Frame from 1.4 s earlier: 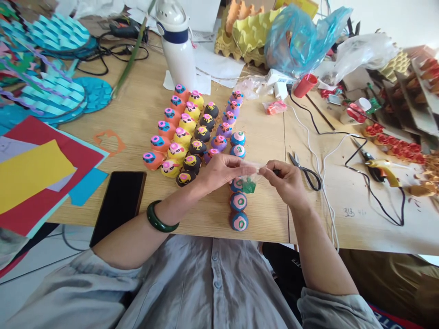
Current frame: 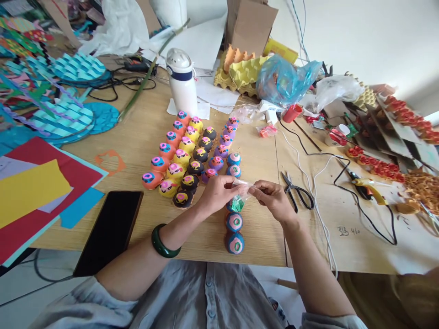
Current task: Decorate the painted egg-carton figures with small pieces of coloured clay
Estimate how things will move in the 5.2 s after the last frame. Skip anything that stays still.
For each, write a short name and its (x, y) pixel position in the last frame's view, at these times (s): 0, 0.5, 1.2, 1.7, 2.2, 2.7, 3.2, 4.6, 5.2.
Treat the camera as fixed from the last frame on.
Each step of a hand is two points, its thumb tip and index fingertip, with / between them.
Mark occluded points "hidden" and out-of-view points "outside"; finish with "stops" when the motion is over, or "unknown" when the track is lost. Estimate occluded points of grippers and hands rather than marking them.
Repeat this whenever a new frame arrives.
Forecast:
small clear plastic bag of green clay: (239, 197) (244, 185) (252, 147) (257, 125) stops
blue egg-carton strip with pink and green decorations: (235, 200) (235, 200) (235, 200) (235, 200) (235, 200) (237, 187) (240, 180) stops
tiny piece of green clay: hidden hidden hidden hidden hidden (255, 167) (255, 168) (246, 173) (245, 173)
left hand: (248, 186)/(244, 190) (238, 175)/(237, 190) (230, 172)/(238, 181) (229, 173)/(237, 181) (229, 182)/(233, 191) (238, 197)/(245, 188) (245, 172)/(250, 167) (243, 175)/(247, 172) (242, 175)/(248, 171)
right hand: (248, 188)/(252, 195) (254, 175)/(258, 183) unknown

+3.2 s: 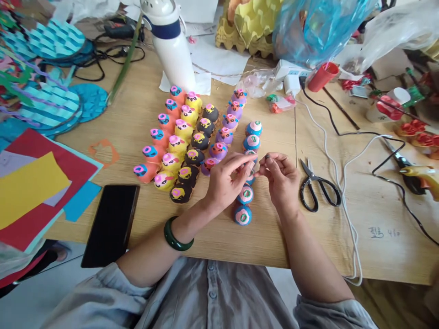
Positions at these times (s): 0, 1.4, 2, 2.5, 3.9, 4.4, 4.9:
tiny piece of green clay: (266, 158) (253, 165) (252, 165) (255, 167) (260, 164) (256, 167) (253, 169)
left hand: (251, 164)/(259, 157) (249, 168)/(254, 164) (248, 168)/(256, 162) (245, 161)/(249, 160) (246, 162)/(250, 161) (251, 168)/(255, 167) (250, 170)/(257, 166)
right hand: (267, 157)/(267, 156) (255, 165)/(253, 166) (250, 168)/(252, 166) (258, 165)/(258, 170) (264, 160)/(254, 169) (259, 162)/(253, 181) (254, 166)/(253, 173)

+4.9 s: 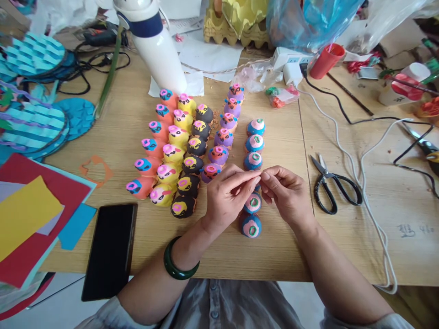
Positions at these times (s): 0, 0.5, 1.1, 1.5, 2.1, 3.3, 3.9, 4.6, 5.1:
tiny piece of green clay: (261, 175) (270, 170) (266, 172) (263, 172) (263, 174) (258, 173) (265, 171) (260, 173) (261, 171)
left hand: (258, 177)/(265, 172) (232, 162)/(242, 151) (241, 165)/(249, 159) (251, 170)/(255, 159) (258, 175)/(261, 176) (257, 173)/(259, 175) (248, 168)/(254, 163) (258, 174)/(260, 175) unknown
right hand: (262, 172)/(261, 180) (271, 167)/(269, 183) (267, 168)/(265, 181) (266, 168)/(263, 180) (270, 166)/(261, 186) (262, 171)/(259, 184) stops

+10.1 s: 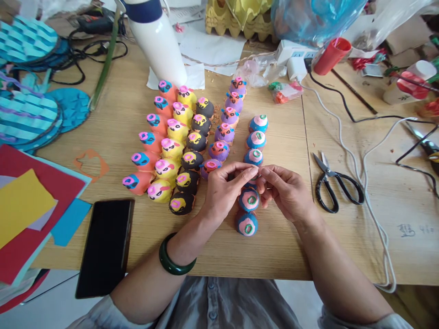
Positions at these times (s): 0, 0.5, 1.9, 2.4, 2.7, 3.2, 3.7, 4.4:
left hand: (259, 167)/(258, 170) (259, 166)/(259, 162) (262, 167)/(258, 173) (261, 167)/(260, 172) (261, 171)/(265, 171) (256, 172)/(263, 176) (260, 172)/(260, 181) (253, 164)/(257, 169)
right hand: (261, 168)/(257, 180) (261, 170)/(260, 177) (262, 175)/(259, 170) (260, 177)/(259, 173) (264, 172)/(263, 171) (262, 176)/(255, 171) (262, 177)/(254, 172) (263, 169)/(262, 167)

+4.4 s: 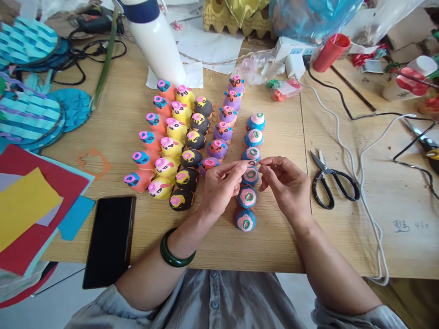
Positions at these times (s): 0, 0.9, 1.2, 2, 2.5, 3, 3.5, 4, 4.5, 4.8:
tiny piece of green clay: (257, 163) (253, 166) (255, 163) (254, 164) (255, 167) (255, 167) (255, 166) (268, 151) (267, 121) (266, 120)
left hand: (249, 162)/(254, 166) (252, 165)/(251, 174) (248, 158)/(249, 171) (252, 165)/(259, 167) (255, 168)/(255, 168) (253, 166)/(252, 168) (253, 165)/(252, 167) (243, 156)/(250, 159) (246, 161)/(254, 163) (249, 163)/(256, 165)
right hand: (259, 167)/(259, 164) (256, 170)/(253, 167) (260, 166)/(257, 163) (257, 170)/(257, 168) (254, 170)/(257, 168) (254, 169)/(256, 171) (254, 169)/(256, 172) (270, 148)/(272, 154) (267, 118)/(271, 123) (265, 119)/(269, 120)

